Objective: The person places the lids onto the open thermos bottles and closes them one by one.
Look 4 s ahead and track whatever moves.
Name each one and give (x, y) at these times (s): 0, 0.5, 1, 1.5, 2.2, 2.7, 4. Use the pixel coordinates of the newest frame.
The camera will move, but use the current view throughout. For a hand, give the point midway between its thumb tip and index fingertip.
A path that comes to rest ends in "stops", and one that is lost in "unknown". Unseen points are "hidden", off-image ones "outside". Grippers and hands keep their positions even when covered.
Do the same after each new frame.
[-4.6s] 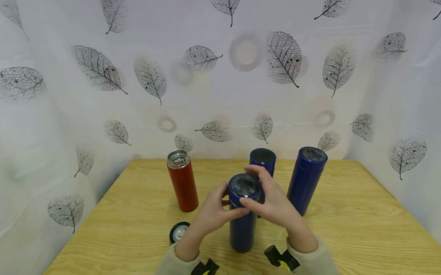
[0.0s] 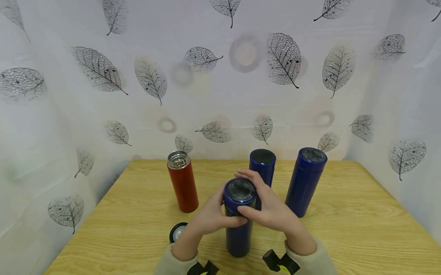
blue thermos bottle: (238, 227) (238, 227) (237, 226) (237, 227) (236, 227) (233, 219) (219, 193)
blue thermos lid: (240, 194) (239, 194) (238, 194) (237, 194) (236, 194) (233, 186) (217, 162)
left hand: (245, 200) (243, 199) (242, 200) (241, 201) (240, 201) (236, 193) (213, 173)

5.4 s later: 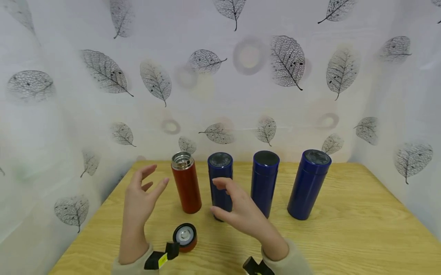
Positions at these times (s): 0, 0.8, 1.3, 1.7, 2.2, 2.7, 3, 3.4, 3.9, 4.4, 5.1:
red thermos bottle: (187, 184) (187, 184) (187, 184) (187, 184) (187, 184) (187, 184) (187, 184) (187, 184) (187, 186) (187, 194) (202, 213)
red thermos lid with steel top: (185, 238) (185, 238) (182, 238) (180, 240) (186, 242) (199, 232) (216, 225) (213, 223) (216, 214) (232, 198) (246, 187)
left hand: (160, 173) (147, 173) (147, 173) (151, 175) (154, 175) (152, 168) (156, 165) (169, 166) (179, 171) (182, 179) (198, 199)
right hand: (211, 195) (175, 216) (173, 233) (175, 244) (185, 245) (197, 235) (212, 227) (210, 224) (215, 212) (228, 197) (241, 186)

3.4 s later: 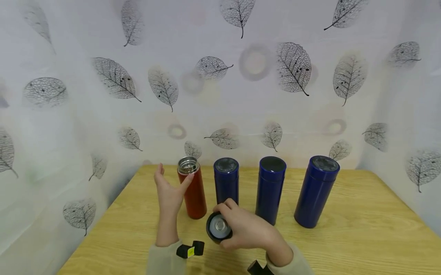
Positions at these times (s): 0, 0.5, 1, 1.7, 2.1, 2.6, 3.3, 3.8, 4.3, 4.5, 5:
red thermos bottle: (193, 189) (192, 190) (192, 198) (207, 218) (222, 223) (235, 225) (246, 228) stops
red thermos lid with steel top: (220, 227) (223, 217) (238, 202) (252, 191) (255, 192) (264, 193) (256, 194) (249, 194) stops
left hand: (175, 170) (184, 175) (188, 184) (204, 204) (221, 209) (234, 212) (247, 212) (250, 208) stops
right hand: (216, 229) (220, 217) (234, 202) (247, 191) (250, 192) (256, 192) (251, 192) (244, 194) (241, 197) (239, 197) (247, 192)

